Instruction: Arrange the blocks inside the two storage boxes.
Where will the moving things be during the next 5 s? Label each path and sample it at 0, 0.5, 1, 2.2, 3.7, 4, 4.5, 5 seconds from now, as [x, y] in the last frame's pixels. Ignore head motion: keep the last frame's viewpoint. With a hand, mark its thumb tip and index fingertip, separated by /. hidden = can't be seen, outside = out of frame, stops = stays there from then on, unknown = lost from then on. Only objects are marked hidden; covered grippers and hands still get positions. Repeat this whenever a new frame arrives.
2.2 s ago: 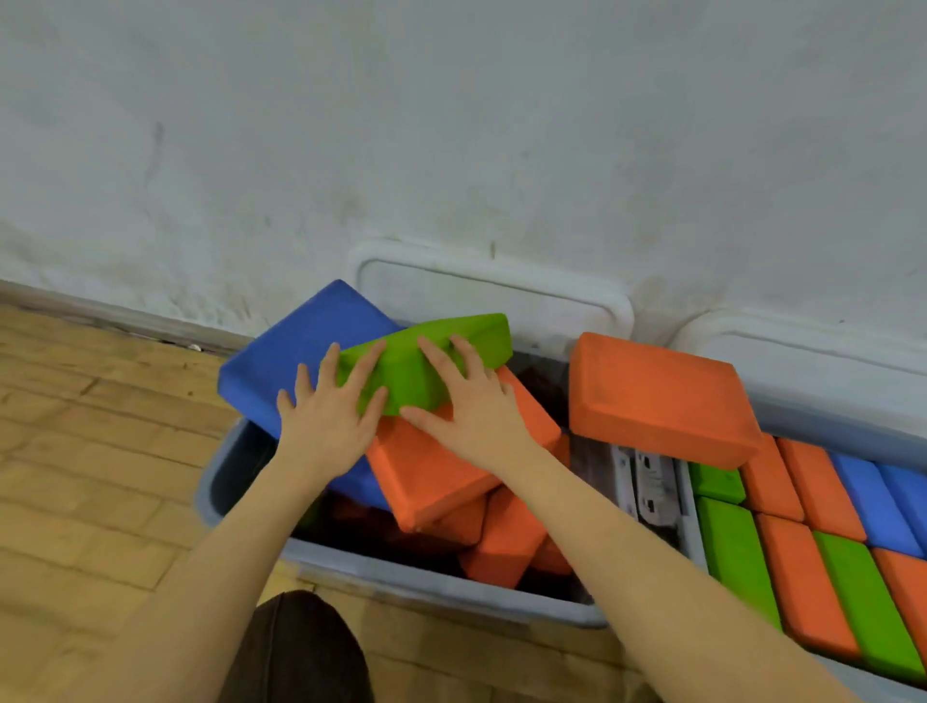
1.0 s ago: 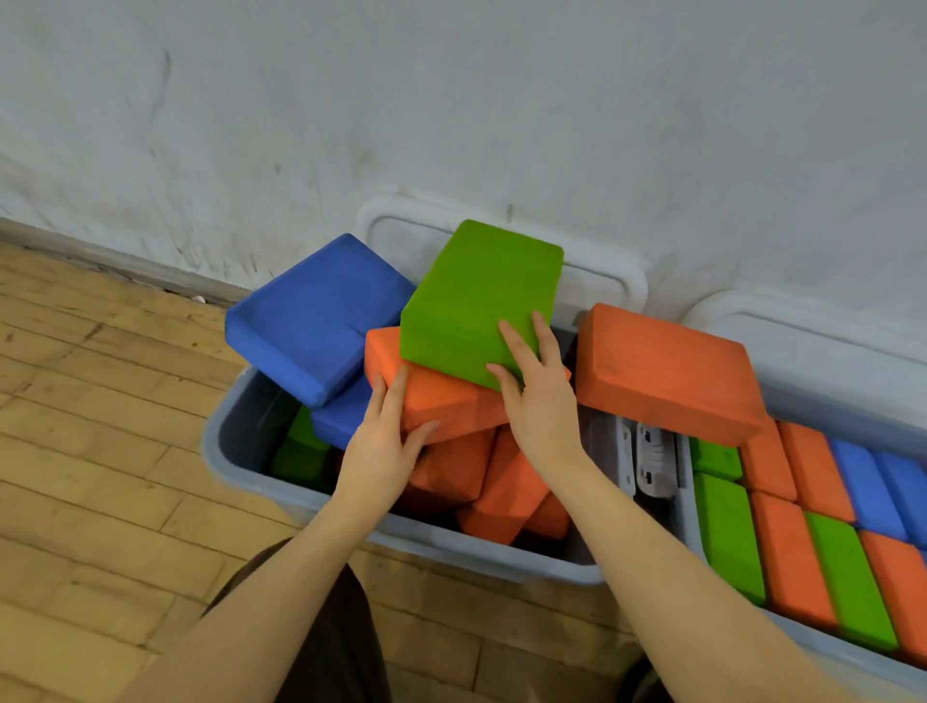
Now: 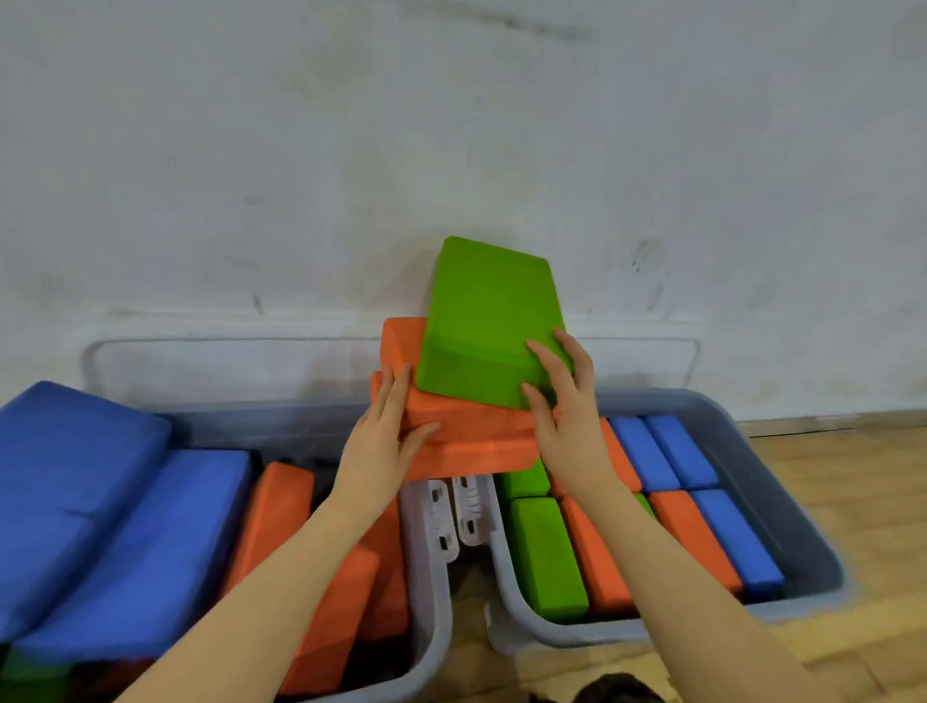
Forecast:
green foam block: [490, 322] [481, 340] [480, 343] [488, 347] stops
orange foam block: [449, 399] [427, 405] stops
orange foam block: [269, 525] [269, 525] [269, 525] [214, 577] [248, 506] [251, 509] [243, 509] [234, 507]
orange foam block: [330, 620] [330, 620] [330, 620] [317, 585] [322, 509] [323, 501] [323, 504] [312, 500]
orange foam block: [385, 573] [385, 573] [385, 573] [385, 573] [385, 573] [385, 573] [360, 546] [360, 542]
left hand: [441, 422]/[407, 361] [468, 389]/[452, 341] [363, 414]/[360, 376] [252, 559]/[246, 523] [284, 529]/[275, 470] [274, 567]/[271, 508] [309, 545]/[307, 512] [295, 529]/[294, 495]
right hand: [530, 385]/[529, 342] [510, 396]/[514, 361] [452, 415]/[450, 373] [302, 555]/[317, 509] [306, 547]/[313, 513] [310, 547]/[309, 506] [334, 618]/[353, 541] [353, 601]/[353, 537]

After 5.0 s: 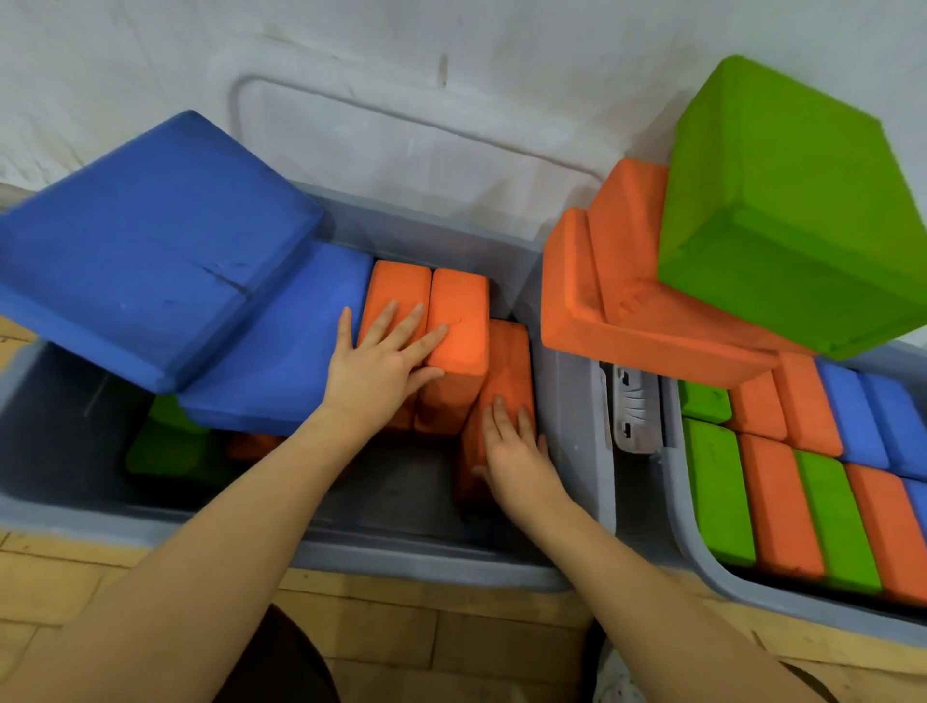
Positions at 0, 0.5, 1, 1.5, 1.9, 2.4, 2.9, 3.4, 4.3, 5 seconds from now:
orange foam block: [453, 345] [459, 352] [466, 356] [464, 357] [461, 363] [459, 355] [463, 357] [464, 346] [461, 343] [455, 340]
orange foam block: [498, 406] [501, 449] [521, 418] [521, 383] [517, 385] [516, 357] [515, 360] [515, 352] stops
left hand: [438, 371]/[436, 333] [437, 381]/[436, 344] [439, 386]/[436, 348] [429, 393]/[433, 352] [436, 394]/[434, 359] [427, 398]/[433, 353] [456, 404]/[465, 322] [436, 406]/[461, 342] [395, 392]/[414, 306] [400, 377]/[416, 303]
right hand: [477, 462]/[487, 397] [495, 405]/[494, 380] [469, 462]/[513, 368] [477, 444]/[516, 365] [483, 425]/[503, 357] [486, 403]/[501, 346] [502, 418]/[515, 348] [494, 410]/[511, 344] [450, 392]/[466, 327] [446, 383]/[458, 323]

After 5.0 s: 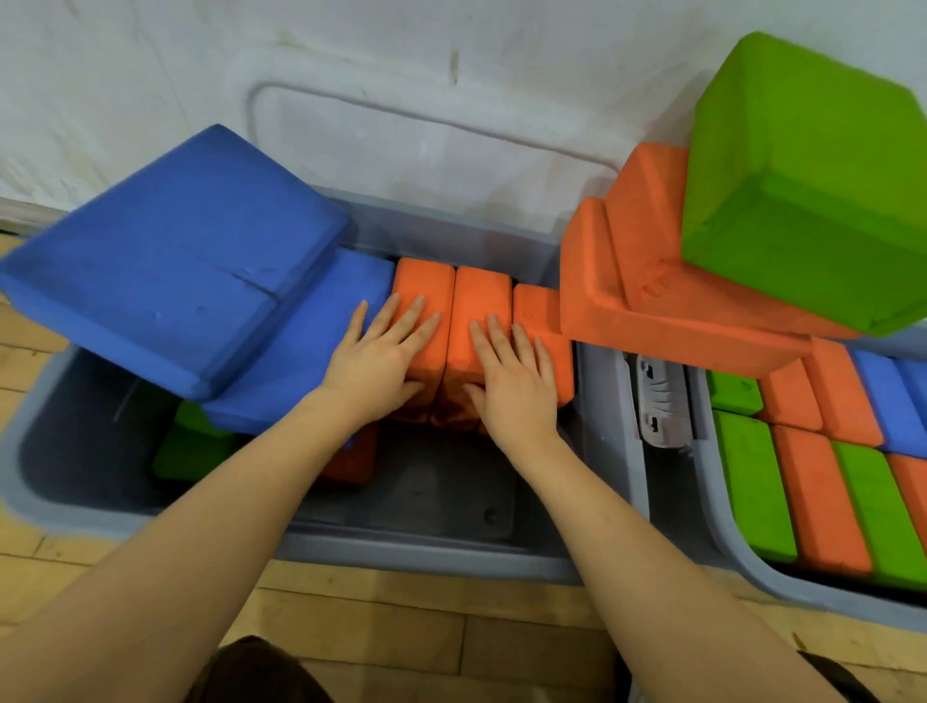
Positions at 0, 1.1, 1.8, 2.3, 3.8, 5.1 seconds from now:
orange foam block: [477, 333] [507, 319] stops
blue foam block: [174, 261] [247, 259] [450, 286] [431, 279] [558, 437] [589, 404]
blue foam block: [307, 344] [307, 344] [321, 334] [311, 320] [455, 445] [475, 387]
left hand: [420, 376]/[434, 301] [131, 329]/[94, 256] [326, 419]/[280, 317] [299, 418]/[281, 368] [572, 540]/[495, 357] [538, 475]/[528, 358]
right hand: [466, 381]/[476, 319] [225, 361]/[203, 286] [424, 369]/[442, 282] [385, 366]/[419, 262] [626, 536]/[624, 404] [646, 488]/[645, 390]

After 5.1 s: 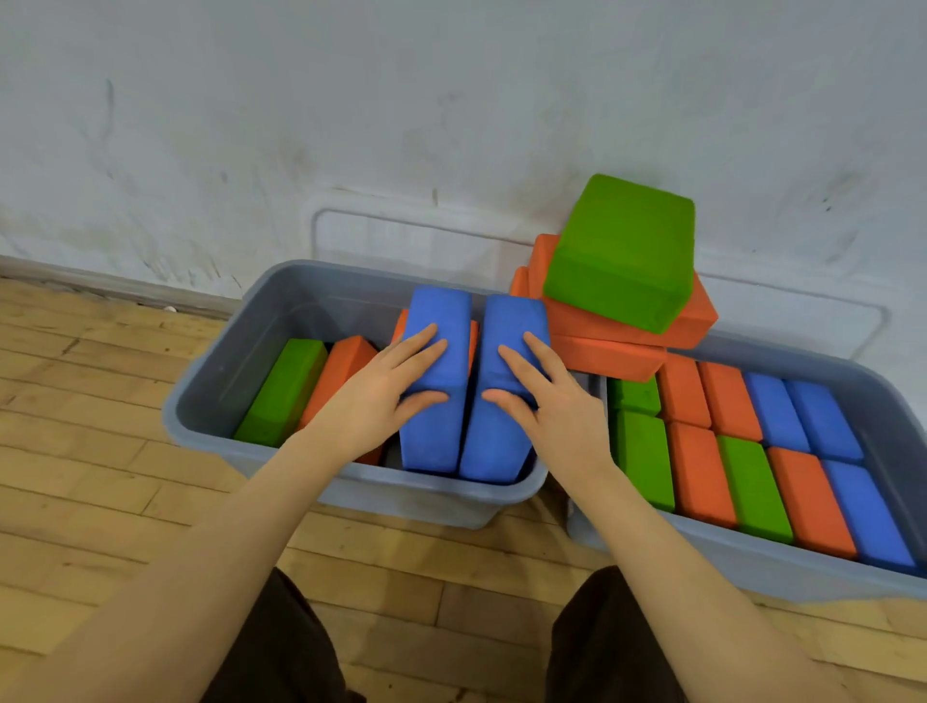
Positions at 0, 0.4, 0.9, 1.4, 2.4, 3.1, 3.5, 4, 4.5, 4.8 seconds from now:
blue foam block: [505, 387] [501, 409] [497, 408] [494, 418] [477, 436] [490, 450] [485, 453] [482, 435] stops
blue foam block: [436, 378] [441, 410] [442, 406] [442, 417] [430, 436] [431, 446] [436, 448] [429, 421] stops
left hand: [443, 394]/[439, 337] [450, 462]/[438, 426] [449, 451]/[442, 418] [458, 370]/[450, 343] [447, 396]/[442, 372] [453, 381]/[447, 371] [451, 378]/[446, 367] [428, 384]/[422, 364] [312, 378]/[313, 357] [299, 423]/[299, 376]
right hand: [487, 391]/[501, 354] [480, 443]/[489, 407] [477, 442]/[487, 411] [482, 368]/[496, 346] [467, 396]/[481, 377] [479, 382]/[490, 367] [474, 387]/[489, 369] [464, 383]/[472, 360] [336, 392]/[332, 360] [308, 439]/[317, 381]

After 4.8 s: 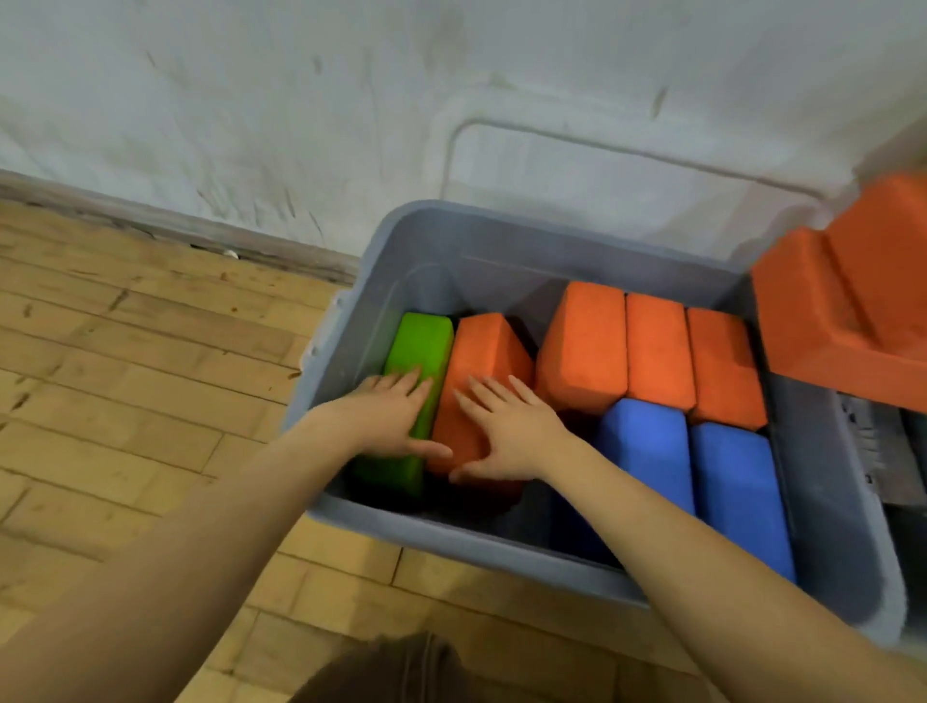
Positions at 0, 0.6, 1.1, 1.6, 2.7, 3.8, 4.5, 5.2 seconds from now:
green foam block: outside outside outside outside outside outside outside [823, 168]
orange foam block: [884, 261] [884, 261] [884, 261] [884, 261] [884, 261] [884, 261] [884, 261] outside
green foam block: [407, 391] [425, 391] [430, 409] [459, 377] [465, 323] [487, 319] stops
orange foam block: [482, 391] [489, 385] [511, 401] [520, 343] [525, 331] [555, 394] stops
left hand: [448, 453]/[432, 374] [433, 464]/[446, 375] [456, 329]/[469, 313] [482, 427]/[466, 325] [481, 359]/[488, 285] [786, 215]/[818, 114] outside [920, 233]/[856, 96]
right hand: [454, 471]/[455, 381] [493, 432]/[498, 396] [531, 324]/[518, 310] [499, 420]/[513, 331] [518, 377]/[531, 310] outside outside outside

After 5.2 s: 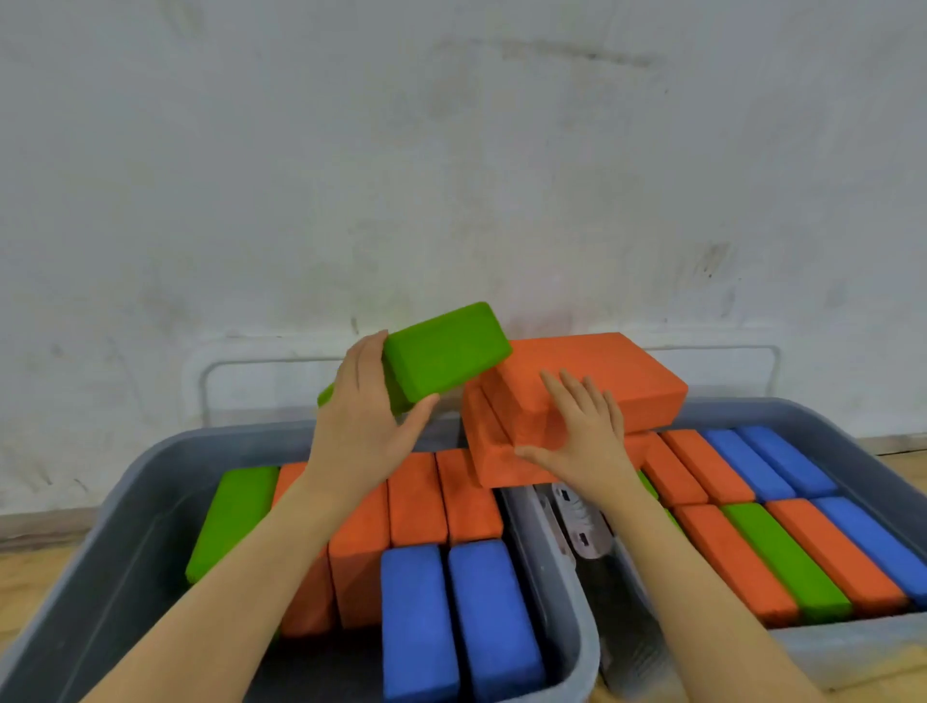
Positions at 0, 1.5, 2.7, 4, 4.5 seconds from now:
green foam block: [423, 357] [276, 454] [238, 565] [267, 613] [290, 647]
orange foam block: [582, 384] [370, 401] [341, 550] [352, 591] [353, 636]
left hand: [435, 392]/[384, 331] [248, 428]/[216, 400] [251, 596]/[206, 516] [280, 682]/[279, 624] [306, 600]/[286, 548]
right hand: [511, 445]/[542, 368] [326, 430]/[380, 365] [288, 580]/[319, 479] [337, 670]/[346, 613] [342, 610]/[344, 551]

